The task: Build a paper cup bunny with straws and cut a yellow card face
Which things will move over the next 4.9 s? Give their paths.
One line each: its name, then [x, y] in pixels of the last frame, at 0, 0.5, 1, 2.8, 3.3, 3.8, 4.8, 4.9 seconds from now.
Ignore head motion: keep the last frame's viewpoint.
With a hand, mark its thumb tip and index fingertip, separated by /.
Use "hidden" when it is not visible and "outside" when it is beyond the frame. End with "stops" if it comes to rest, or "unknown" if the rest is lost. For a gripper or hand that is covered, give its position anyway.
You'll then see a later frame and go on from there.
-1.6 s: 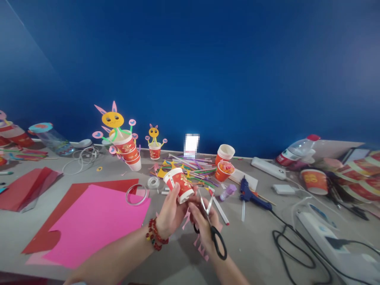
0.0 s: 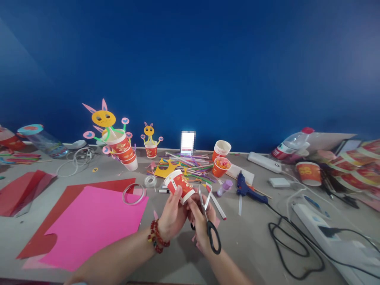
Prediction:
red and white paper cup: [179, 186] [181, 188] [181, 192] [169, 178] [179, 194] [177, 210] [148, 199] [149, 200]
black-handled scissors: [207, 219] [198, 224] [200, 226] [222, 229] hidden hidden [249, 232] [249, 232]
left hand: [182, 186]/[195, 189] [184, 182]/[190, 191] [185, 183]/[191, 192] [164, 170]/[173, 172] [184, 218]/[183, 185] [172, 227]/[174, 194] [153, 208]/[150, 189] [154, 207]/[151, 189]
right hand: [189, 197]/[189, 201] [192, 206]/[190, 210] [191, 205]/[190, 211] [201, 204]/[200, 206] unknown

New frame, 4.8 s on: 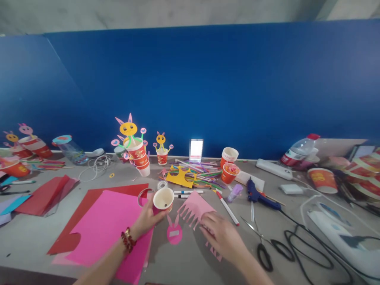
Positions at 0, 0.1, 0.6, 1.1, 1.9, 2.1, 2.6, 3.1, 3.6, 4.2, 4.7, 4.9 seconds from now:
red and white paper cup: [163, 201] [164, 202] [170, 201] stops
bunch of purple and white straws: hidden hidden hidden hidden [186, 155] [186, 156] [202, 181] [197, 204] [179, 202] [180, 204] [196, 217] [198, 217]
left hand: [168, 210]/[164, 193] [169, 210]/[165, 193] [172, 212]/[167, 191] [176, 170]/[179, 170] [180, 156]/[183, 157] [178, 157]/[181, 158] [189, 186]/[194, 186] [195, 208]/[196, 211] [184, 193]/[186, 201] [185, 194]/[190, 200] [203, 207]/[207, 212] [204, 209]/[210, 213]
right hand: [204, 226]/[201, 231] [202, 222]/[198, 225] [201, 215]/[197, 217] [192, 211]/[191, 216] [195, 212]/[192, 215] [195, 211]/[193, 215] [212, 185]/[209, 180] [198, 198]/[195, 196] [199, 162]/[202, 158] [221, 192]/[221, 193] [204, 199]/[204, 203] [205, 198]/[207, 207]

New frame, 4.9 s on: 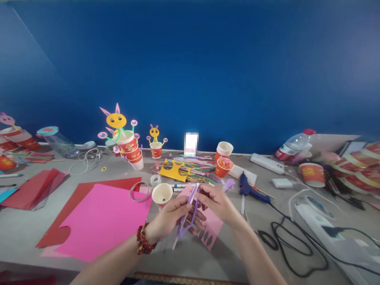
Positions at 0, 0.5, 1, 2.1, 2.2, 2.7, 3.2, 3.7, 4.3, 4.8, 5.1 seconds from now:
bunch of purple and white straws: [187, 212] [189, 216] [190, 218] [189, 220] [189, 219] [190, 221] [188, 221] [189, 223] stops
left hand: [194, 205]/[200, 208] [195, 207]/[201, 211] [195, 208]/[200, 214] [194, 205]/[200, 211] [194, 205]/[199, 211] [195, 207]/[201, 212] [195, 204]/[203, 208] [198, 207]/[203, 210] [197, 207]/[204, 212] [194, 203]/[203, 212] [196, 204]/[205, 216]
right hand: [195, 194]/[197, 202] [195, 194]/[191, 193] [195, 194]/[195, 199] [193, 197]/[189, 186] [193, 196]/[190, 187] [189, 196]/[196, 202] [190, 195]/[196, 200] [190, 195]/[196, 200] [189, 197]/[194, 202] [190, 198]/[191, 206] [190, 199]/[190, 206]

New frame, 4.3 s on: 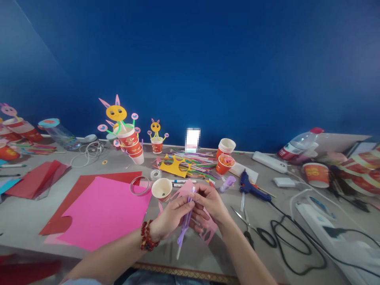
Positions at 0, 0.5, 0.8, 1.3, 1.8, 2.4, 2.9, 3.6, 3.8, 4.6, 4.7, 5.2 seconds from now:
left hand: [197, 202]/[203, 207] [193, 199]/[202, 207] [195, 200]/[204, 212] [197, 201]/[205, 212] [193, 201]/[202, 205] [193, 200]/[202, 207] [191, 197]/[199, 204] [194, 201]/[199, 204] stops
right hand: [189, 193]/[193, 197] [189, 194]/[190, 202] [189, 194]/[190, 201] [189, 193]/[191, 202] [189, 192]/[191, 202] [187, 192]/[189, 202] [187, 192]/[188, 202] [186, 193]/[190, 203] [187, 194]/[190, 203] [188, 192]/[185, 201] [188, 192]/[181, 197] [187, 192]/[180, 194]

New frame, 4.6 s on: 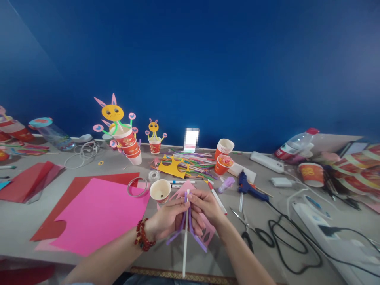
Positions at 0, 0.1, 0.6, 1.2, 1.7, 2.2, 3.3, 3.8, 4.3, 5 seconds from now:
bunch of purple and white straws: [186, 222] [186, 222] [187, 222] [187, 222] [189, 223] [189, 222] [189, 223] [188, 224] [179, 219] [177, 230]
left hand: [193, 202]/[199, 211] [193, 202]/[199, 212] [193, 202]/[197, 212] [195, 204]/[202, 214] [197, 203]/[204, 212] [194, 203]/[203, 210] [194, 204]/[199, 216] [194, 204]/[195, 216] [183, 201]/[184, 213] [183, 213]/[187, 229]
right hand: [187, 194]/[184, 203] [187, 194]/[181, 199] [187, 194]/[179, 196] [186, 197]/[181, 200] [187, 195]/[181, 199] [187, 196]/[182, 201] [186, 197]/[183, 205] [185, 198]/[183, 206] [230, 182]/[220, 178] [194, 187]/[190, 192]

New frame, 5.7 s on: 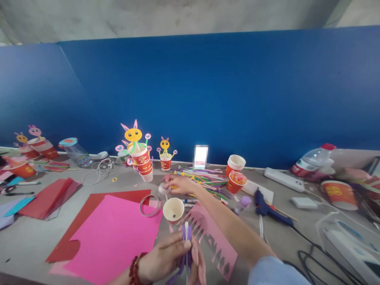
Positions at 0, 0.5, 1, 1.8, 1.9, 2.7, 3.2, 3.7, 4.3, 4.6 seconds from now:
bunch of purple and white straws: [187, 252] [181, 225] [197, 236] [194, 248] [193, 247] [195, 247] [193, 246] [195, 247] [196, 248] [197, 250]
small roll of clear tape: [164, 188] [209, 209] [220, 236] [218, 247] [215, 243] [214, 243] [211, 244] [212, 242] [212, 240] [212, 239]
left hand: [192, 239]/[198, 261] [184, 213]/[192, 226] [198, 229]/[209, 236] [193, 230]/[201, 247] [192, 225]/[197, 241] [191, 221]/[196, 238] [191, 222]/[194, 238] [192, 221]/[195, 236] [194, 221]/[195, 233] [195, 224]/[194, 230]
right hand: [171, 193]/[167, 191] [216, 214]/[216, 214] [229, 251]/[223, 239] [228, 256]/[218, 243] [230, 258]/[218, 244] [225, 257]/[217, 245] [220, 259]/[211, 246] [221, 249]/[218, 247] [221, 243]/[219, 249] [218, 241]/[218, 248]

